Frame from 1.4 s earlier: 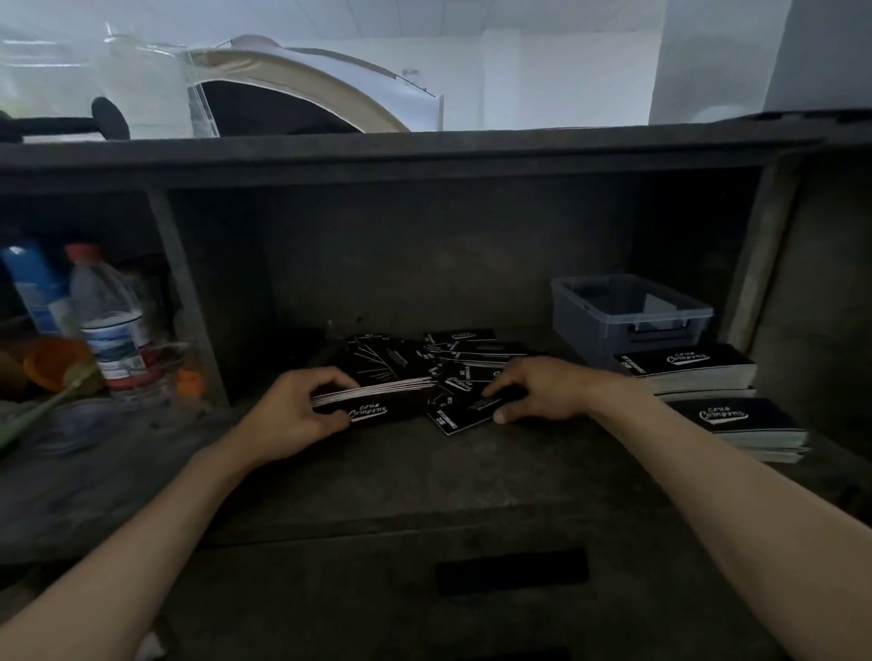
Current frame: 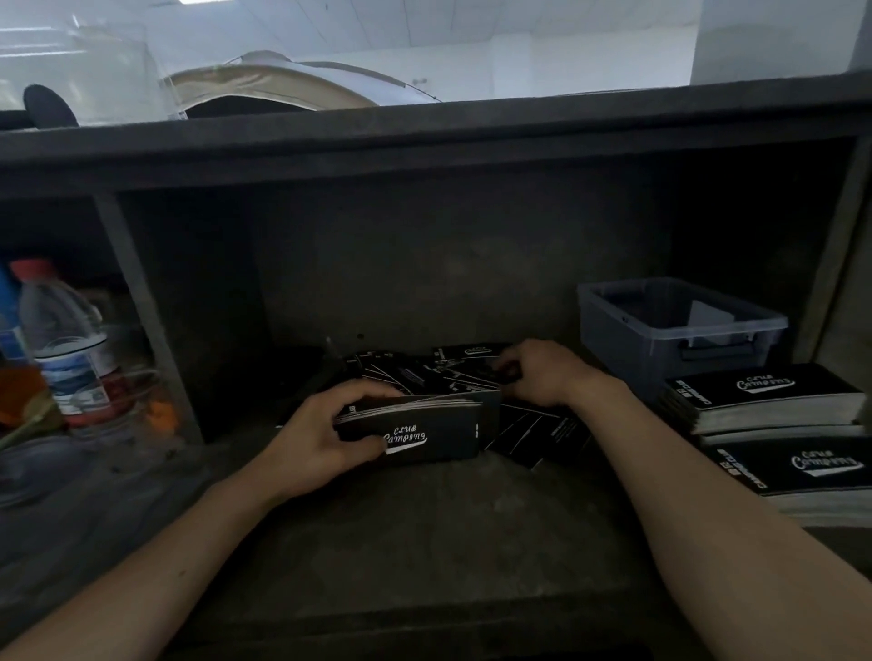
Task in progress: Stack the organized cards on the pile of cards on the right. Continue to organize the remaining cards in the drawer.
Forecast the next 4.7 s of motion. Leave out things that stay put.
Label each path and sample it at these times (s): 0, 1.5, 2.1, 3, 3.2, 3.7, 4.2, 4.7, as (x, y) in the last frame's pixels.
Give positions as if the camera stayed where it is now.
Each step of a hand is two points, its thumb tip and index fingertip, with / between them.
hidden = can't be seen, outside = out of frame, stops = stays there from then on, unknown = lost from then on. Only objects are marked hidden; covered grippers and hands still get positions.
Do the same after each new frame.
stack of black cards: (416, 427) (408, 439) (412, 420) (404, 423) (415, 447) (743, 411) (783, 449) (783, 449)
left hand: (385, 442)/(404, 396) (378, 449)/(393, 408) (378, 436)/(384, 388) (365, 441)/(376, 414) (380, 465)/(390, 429) (709, 423)/(675, 394) (681, 417)/(654, 405) (365, 368)/(343, 361)
right hand: (498, 388)/(494, 366) (508, 355)/(511, 359) (449, 429)/(447, 393) (443, 423)/(426, 385) (472, 456)/(442, 407) (855, 392)/(862, 368) outside (432, 404)/(452, 362)

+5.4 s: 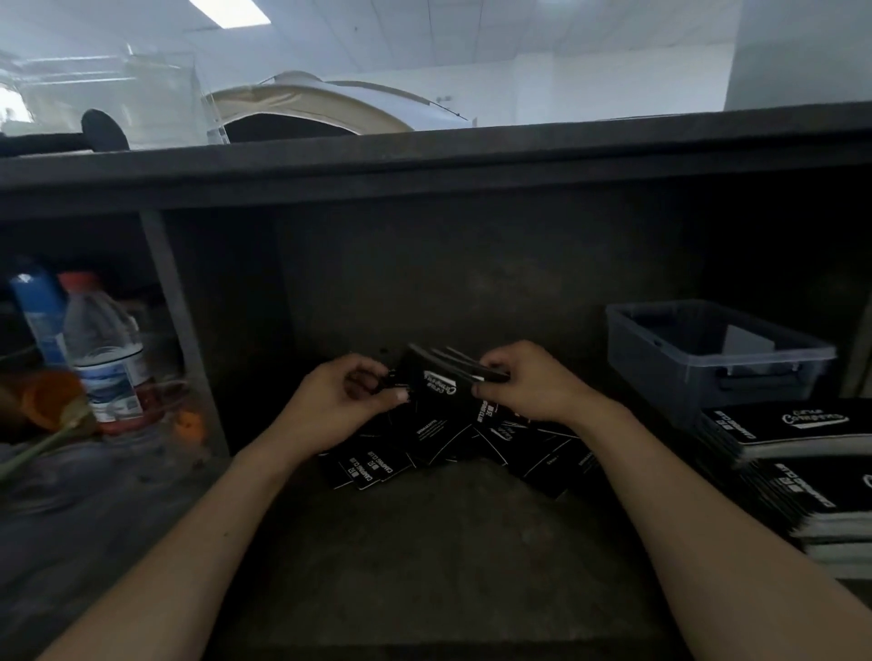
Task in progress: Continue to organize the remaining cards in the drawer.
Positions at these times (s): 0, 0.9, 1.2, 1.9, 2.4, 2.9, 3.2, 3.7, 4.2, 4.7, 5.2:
stack of black cards: (443, 380) (403, 372) (401, 430) (452, 465) (431, 463) (431, 466) (430, 465) (424, 485) (425, 474) (427, 469) (434, 476)
black card: hidden hidden hidden (476, 413) (479, 371) hidden hidden hidden hidden hidden hidden
black card: hidden hidden hidden hidden hidden (473, 403) (479, 386) hidden hidden hidden hidden
left hand: (406, 404)/(389, 377) (401, 371)/(411, 356) (395, 451)/(414, 421) (410, 487)/(420, 463) (387, 475)/(406, 452) (388, 478)/(400, 464) (389, 476)/(386, 436) (384, 488)/(395, 472) (393, 483)/(400, 466) (404, 483)/(398, 465) (419, 487)/(396, 473)
right hand: (473, 392)/(474, 389) (449, 377)/(437, 367) (474, 416)/(448, 365) (486, 420)/(487, 398) (499, 374)/(494, 349) (496, 379)/(484, 382) (480, 362)/(474, 366) (480, 453)/(494, 433) (487, 360)/(472, 357) (493, 393)/(481, 384) (488, 402)/(478, 392)

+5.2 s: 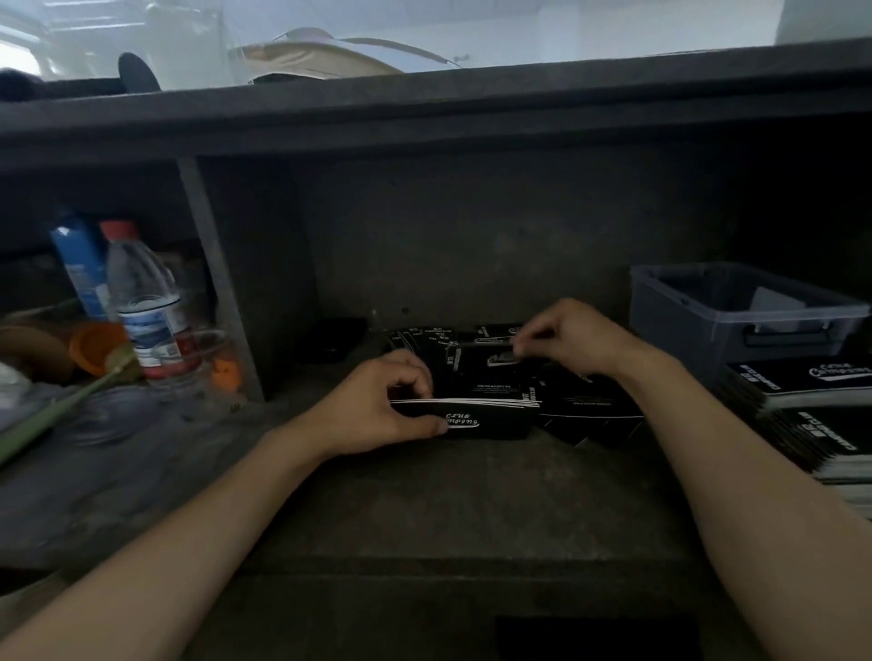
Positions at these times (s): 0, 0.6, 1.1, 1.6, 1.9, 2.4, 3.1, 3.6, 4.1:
stack of black cards: (462, 418) (463, 415) (459, 413) (444, 408) (444, 410) (445, 407) (443, 348) (444, 355) (468, 391)
black card: hidden (596, 400) (507, 362) hidden hidden hidden hidden hidden hidden
black card: hidden hidden hidden hidden (483, 365) (489, 334) (470, 374) (438, 388) (478, 346)
left hand: (448, 427)/(425, 415) (446, 426)/(444, 412) (447, 430)/(431, 414) (443, 426)/(429, 388) (419, 410)/(419, 404) (419, 408)/(424, 402) (405, 361)/(413, 353) (412, 363)/(422, 338) (443, 390)/(460, 344)
right hand: (513, 354)/(503, 344) (596, 411)/(558, 380) (532, 344)/(523, 340) (515, 388)/(496, 361) (514, 394)/(509, 361) (519, 334)/(505, 320) (488, 369)/(482, 356) (513, 299)/(505, 298) (505, 335)/(504, 323)

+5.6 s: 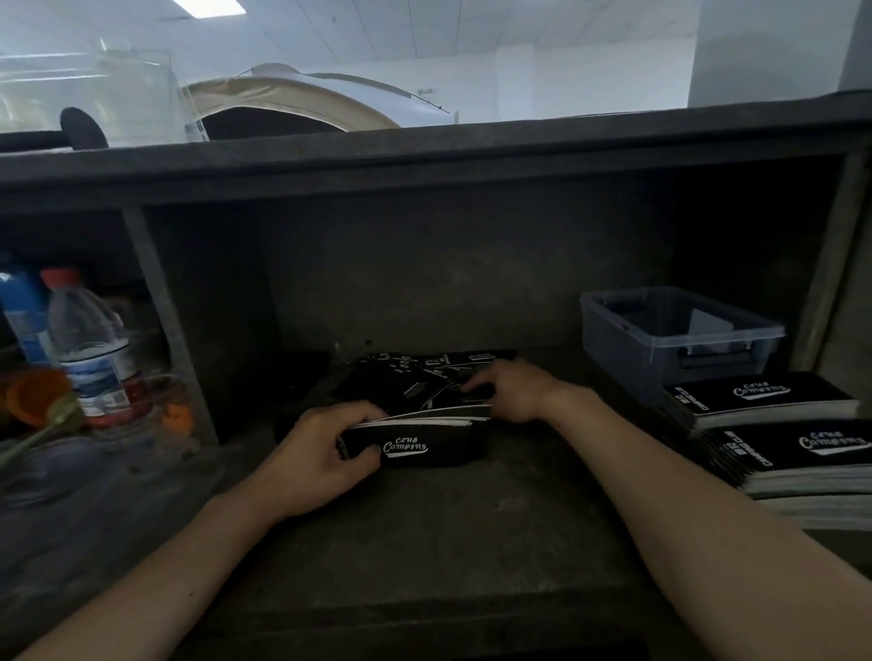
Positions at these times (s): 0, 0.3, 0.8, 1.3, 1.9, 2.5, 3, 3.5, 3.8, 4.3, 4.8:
black card: hidden hidden (533, 446) (532, 442) (516, 435) (445, 381) hidden hidden hidden hidden hidden
black card: hidden hidden hidden hidden hidden hidden (474, 396) (451, 396) hidden hidden hidden
left hand: (383, 450)/(397, 434) (384, 452)/(398, 441) (389, 455)/(373, 402) (375, 456)/(389, 438) (374, 456)/(378, 449) (379, 446)/(381, 425) (378, 448)/(397, 414) (380, 446)/(392, 411) (375, 449)/(384, 423) (366, 450)/(364, 445) (383, 452)/(390, 440)
right hand: (473, 410)/(458, 386) (471, 379)/(480, 390) (440, 376)/(433, 390) (495, 447)/(492, 419) (492, 435)/(476, 408) (457, 382)/(448, 343) (504, 424)/(496, 389) (477, 388)/(468, 368) (441, 370)/(426, 355) (447, 410)/(440, 382) (481, 371)/(479, 363)

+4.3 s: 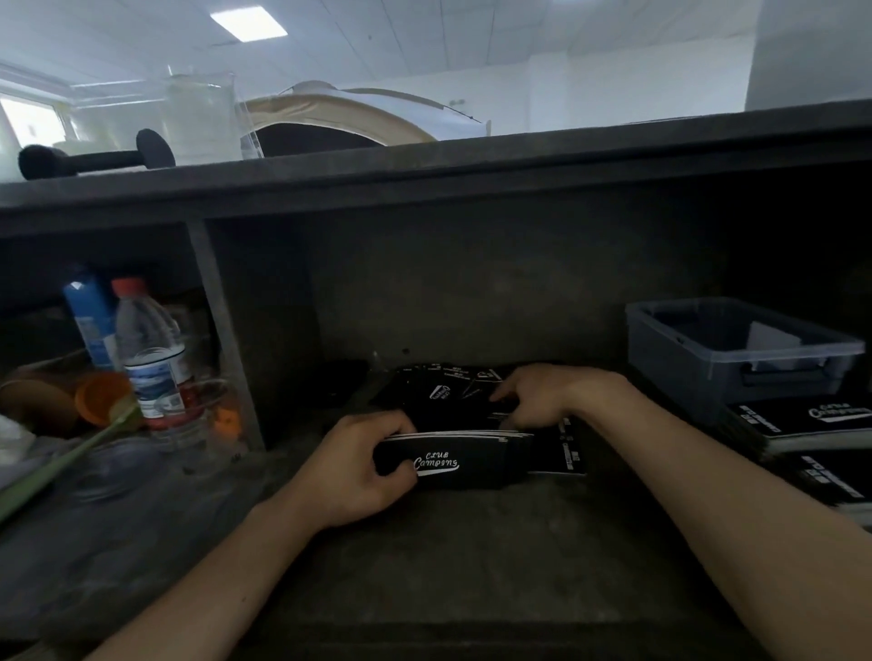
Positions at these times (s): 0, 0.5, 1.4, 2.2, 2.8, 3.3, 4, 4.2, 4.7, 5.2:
black card: hidden (535, 396) (509, 415) hidden hidden hidden hidden hidden hidden hidden
black card: hidden hidden hidden (532, 409) (485, 412) hidden hidden hidden hidden hidden
black card: hidden hidden hidden hidden hidden hidden (540, 391) (511, 382) (471, 398) hidden
left hand: (414, 461)/(411, 457) (431, 464)/(438, 452) (425, 464)/(431, 439) (427, 467)/(447, 429) (426, 468)/(416, 432) (428, 468)/(438, 416) (420, 471)/(447, 434) (422, 471)/(445, 435) (424, 467)/(432, 434) (428, 471)/(430, 395)
right hand: (492, 422)/(483, 393) (528, 384)/(525, 375) (525, 392)/(501, 396) (529, 392)/(523, 378) (493, 414)/(493, 393) (503, 432)/(488, 396) (550, 355)/(526, 368) (520, 358)/(511, 368) (492, 410)/(483, 405) (502, 431)/(492, 417)

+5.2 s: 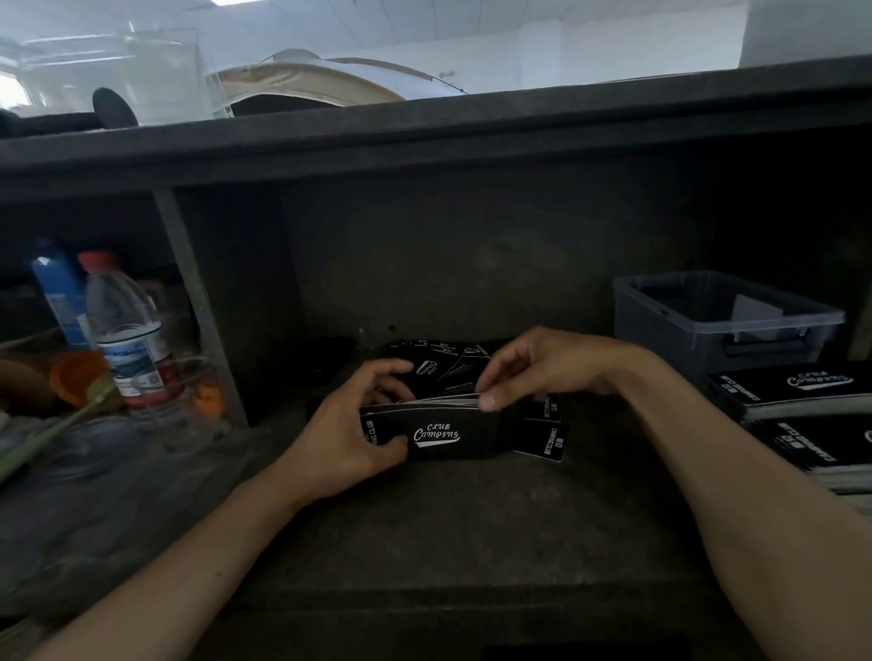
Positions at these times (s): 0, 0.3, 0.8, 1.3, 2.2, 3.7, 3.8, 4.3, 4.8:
black card: hidden hidden hidden hidden hidden (530, 404) (513, 384) (485, 362) hidden
left hand: (410, 444)/(412, 369) (406, 429)/(419, 401) (405, 438)/(423, 425) (407, 441)/(420, 426) (406, 436)/(416, 430) (403, 437)/(416, 428) (402, 437)/(416, 426) (403, 439)/(415, 421) (407, 437)/(423, 411)
right hand: (484, 403)/(474, 390) (483, 431)/(467, 406) (516, 409)/(510, 386) (469, 398)/(467, 377) (503, 334)/(496, 301) (497, 404)/(506, 386) (504, 374)/(508, 358) (498, 366)/(488, 318) (494, 401)/(489, 368)

